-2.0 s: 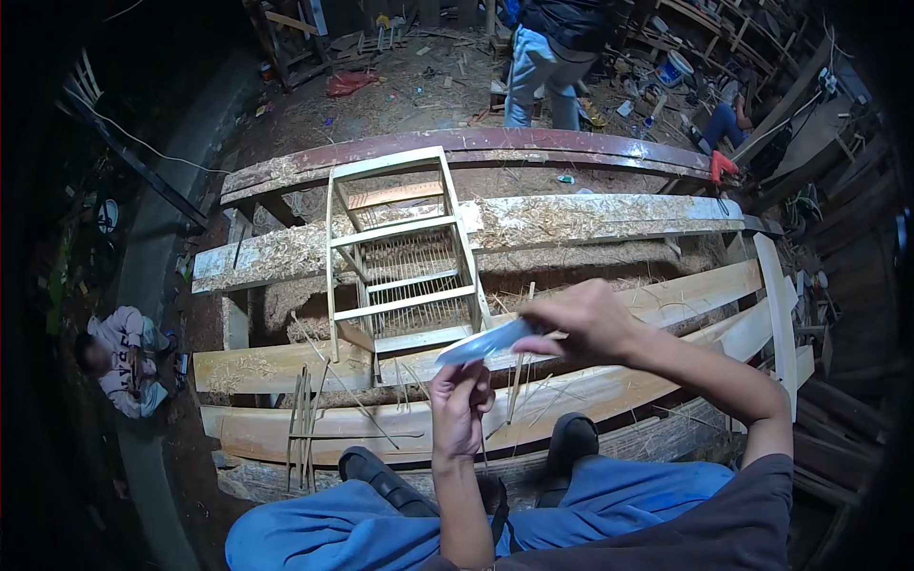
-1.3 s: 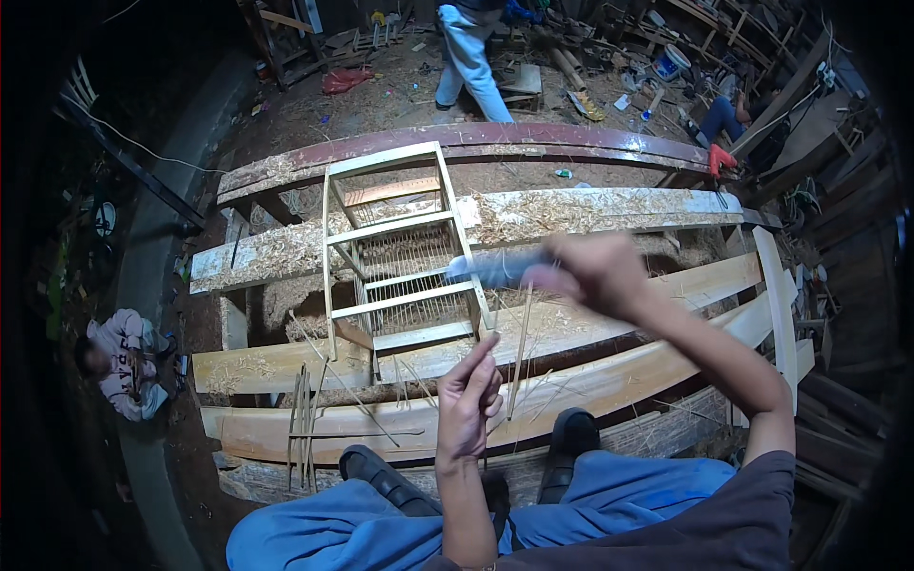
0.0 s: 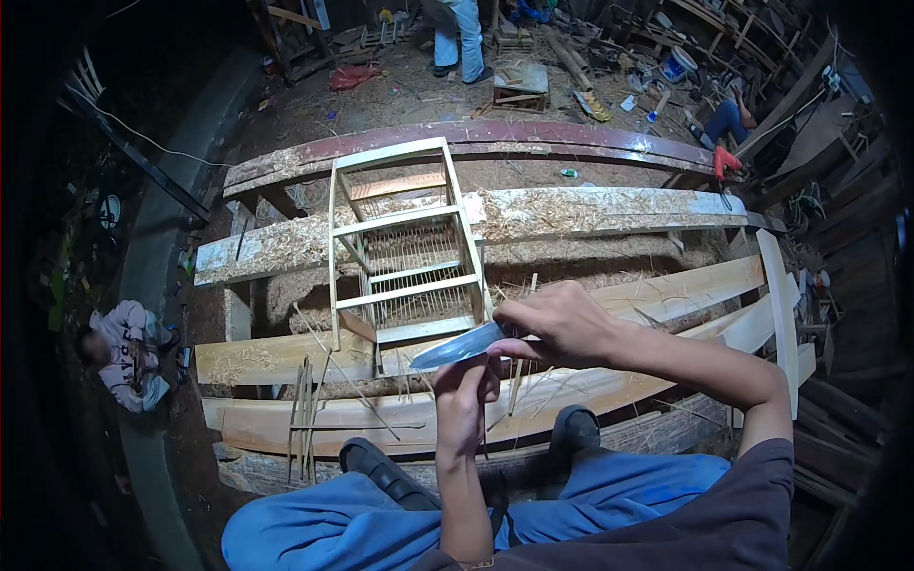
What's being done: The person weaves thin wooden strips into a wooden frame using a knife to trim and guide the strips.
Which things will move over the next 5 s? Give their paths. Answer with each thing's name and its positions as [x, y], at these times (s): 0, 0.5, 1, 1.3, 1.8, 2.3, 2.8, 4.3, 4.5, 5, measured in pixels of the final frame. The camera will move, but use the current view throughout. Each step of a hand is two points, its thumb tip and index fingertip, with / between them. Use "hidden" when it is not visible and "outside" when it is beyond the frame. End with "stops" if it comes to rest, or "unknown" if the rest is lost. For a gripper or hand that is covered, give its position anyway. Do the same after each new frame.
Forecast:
steel knife with dark handle: [483, 338] [489, 335] [493, 325] [479, 348] [525, 259] [536, 192] [439, 329] [504, 299] [457, 337] [489, 322]
thin bamboo strip: [481, 388] [478, 396] [481, 397] [480, 375] [468, 369] [480, 356] [433, 335] [443, 356] [438, 368] [449, 368]
left hand: [483, 360]/[489, 348] [475, 362]/[471, 332] [473, 353]/[467, 325] [485, 362]/[472, 329] [465, 350]/[463, 325] [481, 353]/[482, 328] [438, 354]/[440, 339] [443, 356]/[444, 339] [444, 356]/[445, 336] [455, 364]/[459, 342]
right hand: [497, 353]/[506, 319] [502, 349]/[515, 318] [504, 344]/[520, 315] [493, 362]/[506, 332] [539, 274]/[548, 258] [544, 216]/[549, 216] [456, 345]/[466, 319] [502, 313]/[518, 306] [458, 346]/[470, 330] [496, 319]/[513, 306]

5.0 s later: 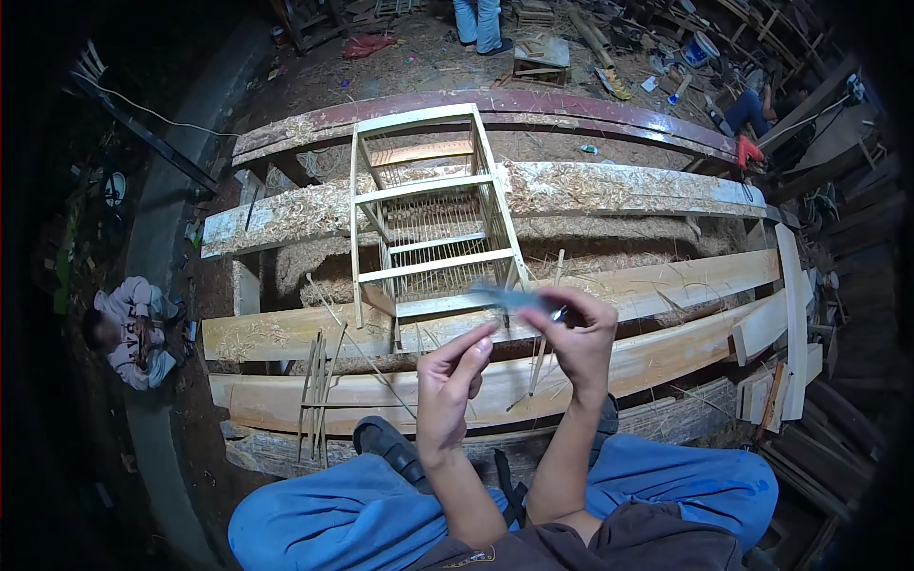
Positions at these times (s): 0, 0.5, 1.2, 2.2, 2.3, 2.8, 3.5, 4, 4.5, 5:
steel knife with dark handle: [521, 301] [501, 313] [504, 330] [482, 339] [481, 340] [530, 297] [610, 255] [485, 309] [479, 323] [474, 344]
thin bamboo strip: [480, 350] [477, 343] [489, 343] [482, 335] [481, 335] [489, 335] [457, 330] [464, 331] [474, 314] [477, 342]
left hand: [486, 345]/[490, 322] [480, 336]/[483, 311] [494, 344]/[497, 318] [480, 346]/[481, 316] [481, 347]/[481, 317] [489, 344]/[492, 318] [459, 341]/[461, 317] [464, 332]/[467, 315] [471, 339]/[472, 314] [481, 350]/[479, 317]
right hand: [530, 298]/[546, 285] [500, 322]/[513, 309] [507, 339]/[523, 318] [485, 349]/[500, 328] [485, 351]/[500, 329] [524, 309]/[545, 293] [602, 265]/[609, 274] [484, 321]/[503, 307] [480, 334]/[498, 317] [480, 356]/[499, 329]

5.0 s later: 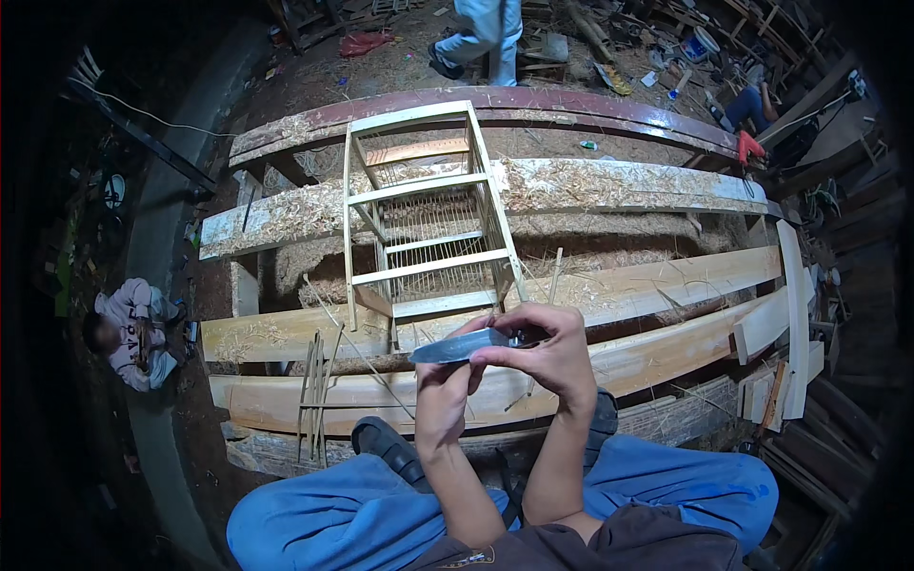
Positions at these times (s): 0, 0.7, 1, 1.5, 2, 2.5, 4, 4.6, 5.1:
steel knife with dark handle: [474, 344] [615, 263] [478, 329] [475, 344] [545, 274] [466, 346] [480, 340] [597, 271] [479, 345]
thin bamboo strip: [477, 343] [473, 337] [476, 338] [476, 373] [471, 365] [475, 387] [484, 349] [474, 338] [483, 339]
left hand: [482, 350]/[480, 317] [471, 344]/[478, 324] [470, 342]/[471, 319] [470, 349]/[470, 317] [458, 337]/[469, 313] [454, 350]/[460, 321] [486, 346]/[483, 313] [479, 334]/[486, 317] [489, 354]/[481, 318]
right hand: [480, 357]/[499, 329] [609, 278]/[618, 271] [483, 339]/[497, 314] [480, 357]/[494, 323] [534, 290]/[554, 270] [471, 358]/[486, 330] [485, 351]/[501, 326] [589, 287]/[605, 276] [485, 352]/[503, 323]

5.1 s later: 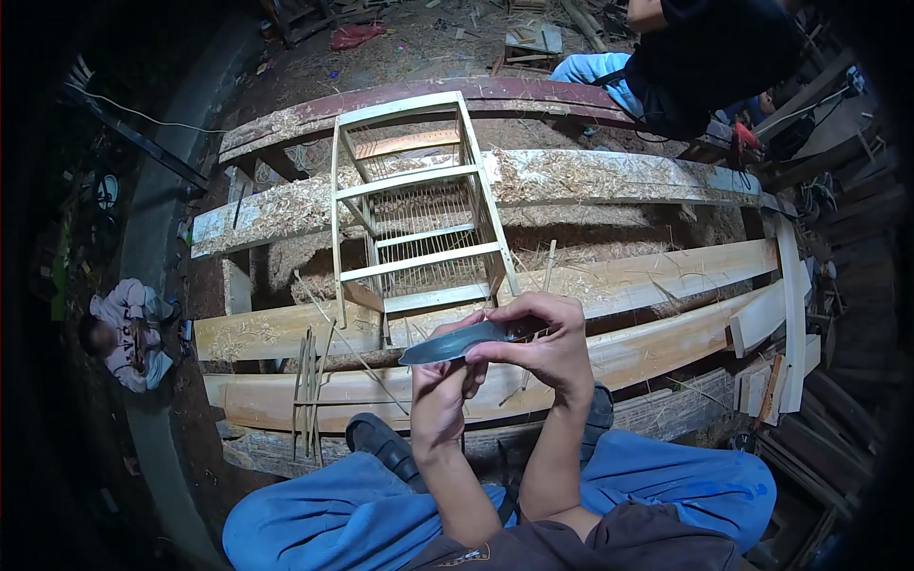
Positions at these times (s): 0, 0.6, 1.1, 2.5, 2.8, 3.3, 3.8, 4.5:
steel knife with dark handle: [468, 341] [530, 291] [594, 248] [570, 271] [537, 293] [526, 299] [459, 319] [467, 315]
thin bamboo strip: [473, 335] [466, 325] [477, 336] hidden [458, 260] [444, 288] [465, 257] [487, 224]
left hand: [479, 350]/[471, 314] [463, 332]/[468, 319] [475, 336]/[486, 314] [528, 287]/[493, 252] [505, 307]/[512, 297] [459, 305]/[473, 295] [460, 338]/[452, 301] [461, 345]/[465, 329]
right hand: [475, 349]/[493, 318] [532, 304]/[544, 287] [588, 264]/[594, 262] [548, 297]/[540, 297] [520, 317]/[503, 309] [515, 324]/[508, 320] [464, 338]/[465, 299] [468, 336]/[463, 295]

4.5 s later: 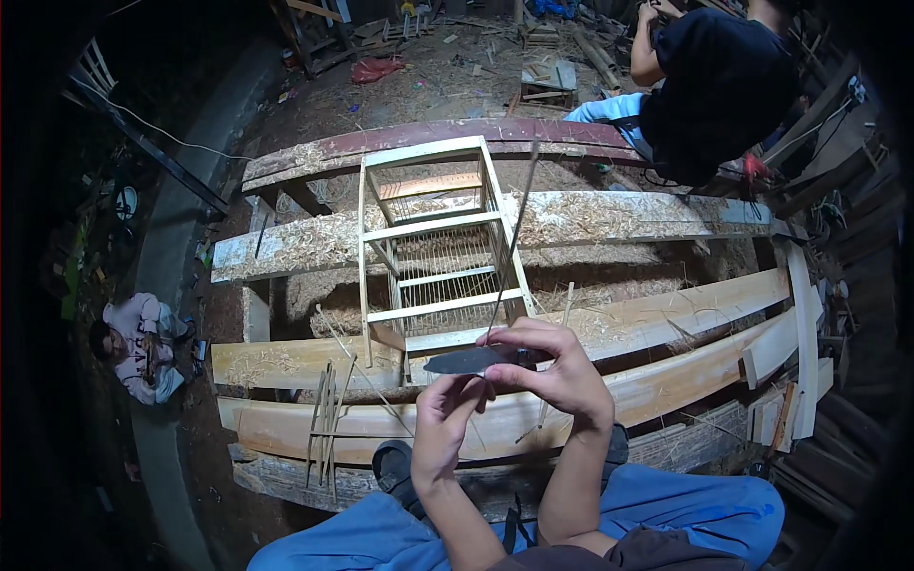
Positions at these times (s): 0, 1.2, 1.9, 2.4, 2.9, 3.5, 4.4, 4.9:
steel knife with dark handle: [488, 360] [508, 367] [493, 362] [497, 369] [542, 320] [518, 333] [539, 304] [540, 315]
thin bamboo strip: [507, 271] [555, 289] [520, 301] [535, 298] [501, 345] [493, 333] [499, 342] [503, 346]
left hand: [481, 387]/[486, 371] [497, 387]/[502, 375] [492, 381]/[490, 364] [491, 387]/[486, 364] [478, 386]/[477, 368] [484, 371]/[486, 349] [481, 380]/[482, 360] [502, 367]/[511, 357]
right hand: [489, 379]/[484, 341] [506, 384]/[498, 344] [490, 391]/[487, 336] [495, 385]/[496, 339] [539, 344]/[550, 313] [517, 350]/[530, 325] [531, 317]/[549, 300] [532, 329]/[547, 310]

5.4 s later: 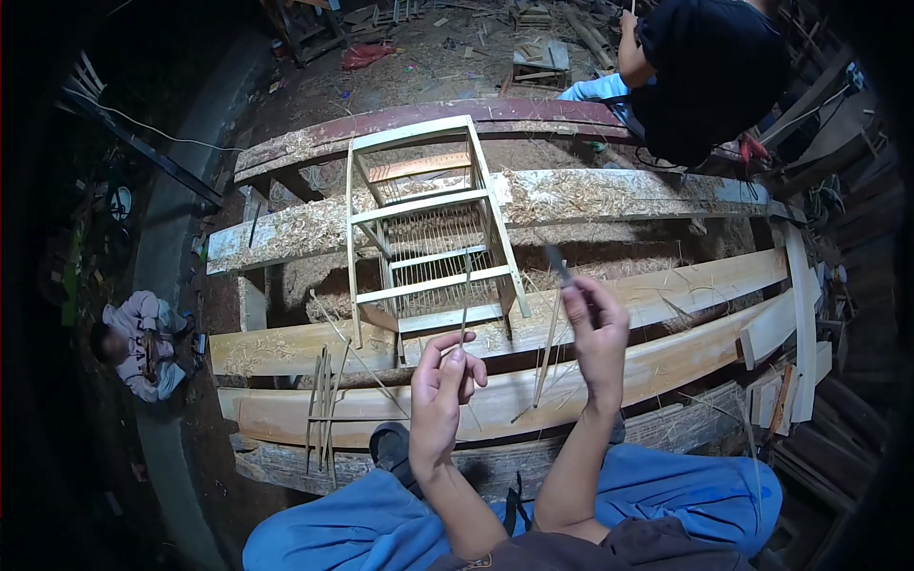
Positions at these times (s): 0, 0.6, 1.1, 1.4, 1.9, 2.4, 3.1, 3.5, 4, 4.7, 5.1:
steel knife with dark handle: [563, 273] [539, 290] [548, 276] [542, 273] [490, 357] [530, 301] [487, 364] [529, 310] [534, 283] [516, 305] [530, 305]
thin bamboo strip: [464, 321] [526, 292] [520, 282] [522, 281] [502, 268] [513, 294] [495, 321] [515, 288] [514, 306] [494, 327] [475, 311]
left hand: [459, 351]/[474, 334] [488, 360]/[500, 355] [481, 367]/[496, 342] [483, 368]/[495, 343] [476, 369]/[480, 337] [480, 367]/[491, 341] [476, 372]/[474, 335] [479, 366]/[486, 338] [465, 367]/[472, 348] [476, 357]/[482, 343] [463, 353]/[469, 333]
right hand: [563, 291]/[565, 281] [518, 306]/[519, 314] [511, 299]/[512, 299] [511, 299]/[509, 293] [491, 380]/[488, 341] [524, 323]/[532, 292] [486, 375]/[495, 343] [519, 335]/[535, 310] [536, 303]/[551, 280] [525, 310]/[536, 289] [529, 318]/[538, 298]

